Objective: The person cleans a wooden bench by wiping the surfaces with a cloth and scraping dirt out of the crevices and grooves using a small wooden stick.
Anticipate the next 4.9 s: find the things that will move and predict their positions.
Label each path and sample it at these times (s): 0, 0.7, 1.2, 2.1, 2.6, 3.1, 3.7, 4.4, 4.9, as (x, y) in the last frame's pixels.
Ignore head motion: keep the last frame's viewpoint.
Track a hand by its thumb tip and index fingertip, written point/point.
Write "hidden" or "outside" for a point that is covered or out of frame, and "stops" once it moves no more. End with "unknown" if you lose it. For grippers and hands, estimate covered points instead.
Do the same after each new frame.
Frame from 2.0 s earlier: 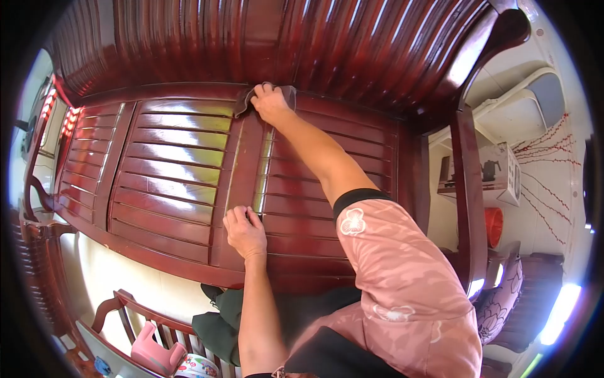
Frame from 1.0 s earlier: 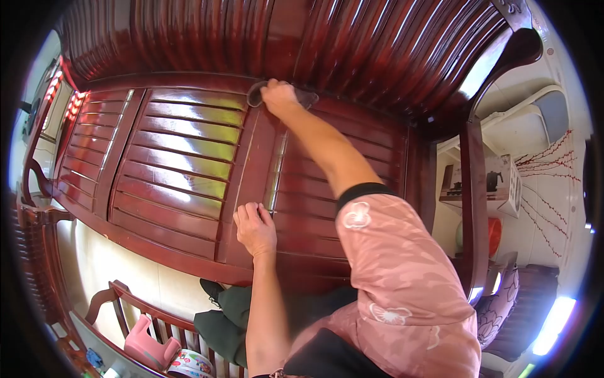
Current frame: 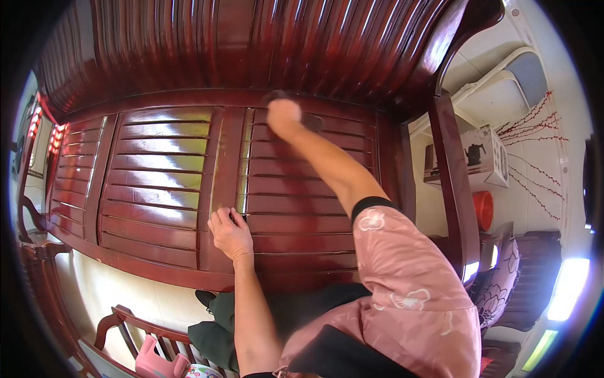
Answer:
dark brown cloth: (293, 111) (381, 125) (271, 111) (275, 137) (292, 131) stops
small wooden stick: hidden hidden hidden (237, 214) (234, 158) (235, 116) (240, 112) (245, 108) (248, 108)
left hand: (233, 210)/(229, 213) (232, 209)/(228, 213) (229, 208)/(228, 214) (228, 213)/(226, 210) (217, 169)/(227, 169) (234, 118)/(235, 114) (239, 106)/(237, 105) (235, 108)/(236, 93) (238, 106)/(241, 89)
right hand: (274, 111)/(275, 109) (378, 129)/(385, 128) (247, 112)/(251, 107) (288, 160)/(287, 141) (298, 153)/(304, 131) stops

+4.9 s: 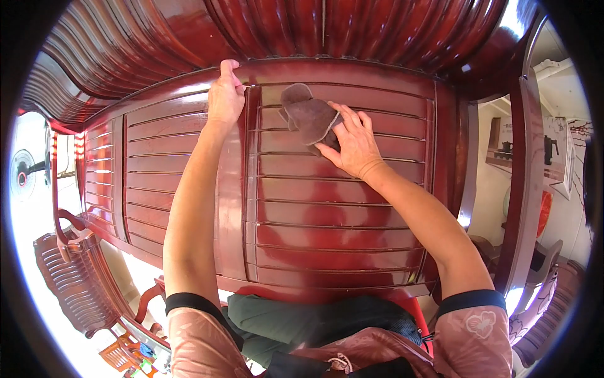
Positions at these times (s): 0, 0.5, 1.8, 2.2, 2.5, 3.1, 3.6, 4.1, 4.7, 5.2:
dark brown cloth: (310, 116) (310, 117) (310, 116) (309, 118) (263, 90) (253, 105) (259, 90) (265, 85) (277, 91) (238, 101)
small wooden stick: (249, 87) (249, 86) hidden hidden (167, 205) (167, 205) (167, 205) hidden hidden hidden
left hand: (237, 87)/(235, 66) (243, 85)/(228, 69) (211, 169)/(210, 171) (185, 205)/(184, 206) stops
right hand: (321, 145)/(328, 119) (321, 146)/(329, 120) (321, 145)/(330, 121) (316, 148)/(326, 119) (250, 111)/(264, 95) (253, 123)/(256, 109) (262, 109)/(266, 93) (267, 101)/(273, 89) (283, 107)/(285, 95) (243, 116)/(244, 107)

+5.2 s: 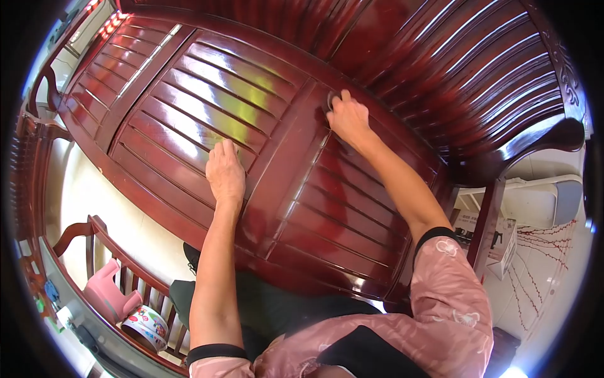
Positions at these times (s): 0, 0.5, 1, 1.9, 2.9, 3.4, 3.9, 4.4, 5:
dark brown cloth: (335, 101) (307, 90) (315, 91) (240, 231) (244, 227) (235, 231) (225, 240) (225, 241) (222, 214)
left hand: (235, 148)/(230, 150) (235, 148)/(230, 149) (235, 147)/(230, 149) (194, 172)/(189, 175) stops
right hand: (332, 114)/(335, 108) (311, 96)/(313, 95) (316, 98)/(317, 96) (233, 249)/(233, 248) (232, 244)/(234, 239) (228, 241)/(226, 238) (234, 237)/(232, 235) (231, 239)/(230, 236) (238, 234)/(239, 229)

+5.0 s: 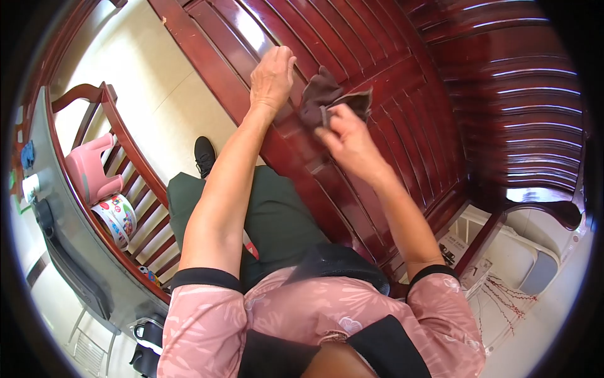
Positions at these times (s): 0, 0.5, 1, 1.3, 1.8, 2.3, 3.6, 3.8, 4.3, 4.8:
dark brown cloth: (330, 100) (299, 120) (299, 120) (299, 120) (299, 120) (299, 120) (309, 103) stops
small wooden stick: hidden (298, 60) (301, 90) (303, 108) (305, 136) (321, 128) (298, 123) (289, 129) (288, 126) (287, 123)
left hand: (294, 57)/(287, 57) (296, 60)/(300, 59) (312, 77)/(321, 81) (309, 85)/(313, 88) (285, 127)/(278, 123) (304, 130)/(301, 126) (275, 95)/(265, 89) (274, 91)/(263, 86) (267, 86)/(257, 80) (267, 85)/(258, 76)
right hand: (321, 131)/(323, 127) (324, 117)/(331, 105) (313, 92)/(317, 90) (310, 103)/(309, 101) (318, 143)/(306, 116) (328, 130)/(324, 119) (300, 127)/(299, 123) (293, 131)/(292, 126) (287, 130)/(289, 130) (292, 127)/(289, 124)

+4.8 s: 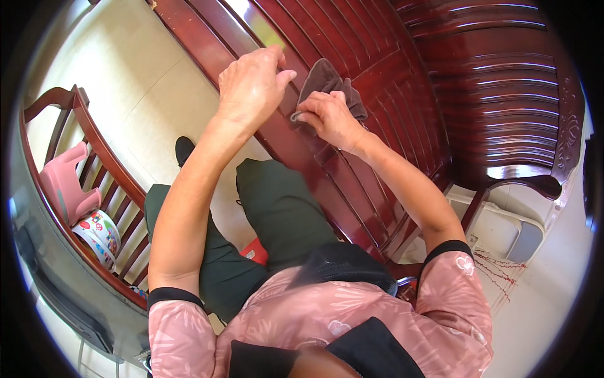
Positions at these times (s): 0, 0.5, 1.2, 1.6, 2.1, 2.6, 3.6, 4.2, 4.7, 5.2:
dark brown cloth: (328, 91) (324, 83) (335, 80) (355, 80) (348, 86) (351, 80) (362, 91) (364, 95) (353, 110) (369, 84)
small wooden stick: (297, 113) hidden hidden hidden hidden (334, 97) (353, 101) (404, 135) (403, 144) (402, 143)
left hand: (289, 72)/(276, 63) (283, 67)/(273, 56) (285, 52)/(271, 47) (289, 48)/(277, 43) (296, 50)/(284, 45) (314, 77)/(304, 67) (338, 101)/(337, 99) (343, 100)/(350, 86) (333, 161)/(333, 154) (382, 108)/(378, 105)
right hand: (303, 118)/(299, 115) (305, 110)/(304, 108) (322, 110)/(320, 112) (317, 111)/(312, 108) (312, 121)/(313, 120) (343, 106)/(339, 94) (361, 108)/(364, 102) (408, 140)/(409, 139) (405, 150)/(406, 149) (405, 149)/(405, 148)

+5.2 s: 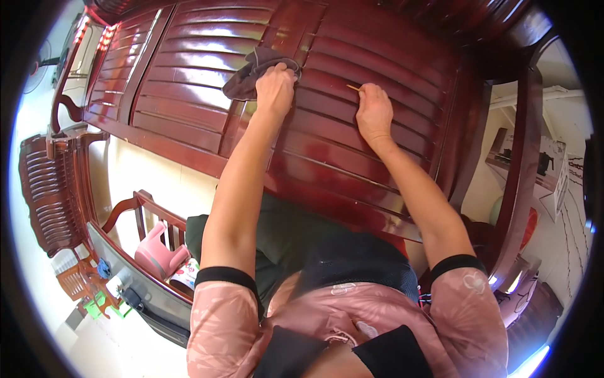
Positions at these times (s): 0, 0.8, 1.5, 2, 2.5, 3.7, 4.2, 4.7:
dark brown cloth: (255, 76) (302, 130) (286, 130) (344, 167) (284, 137) (299, 29) (289, 55) (307, 9)
left hand: (293, 77)/(289, 78) (336, 184)/(331, 179) (292, 175)/(287, 177) (364, 218)/(364, 212) (257, 146)/(252, 145) (314, 43)/(318, 36) (309, 78)/(307, 67) (319, 25)/(322, 20)

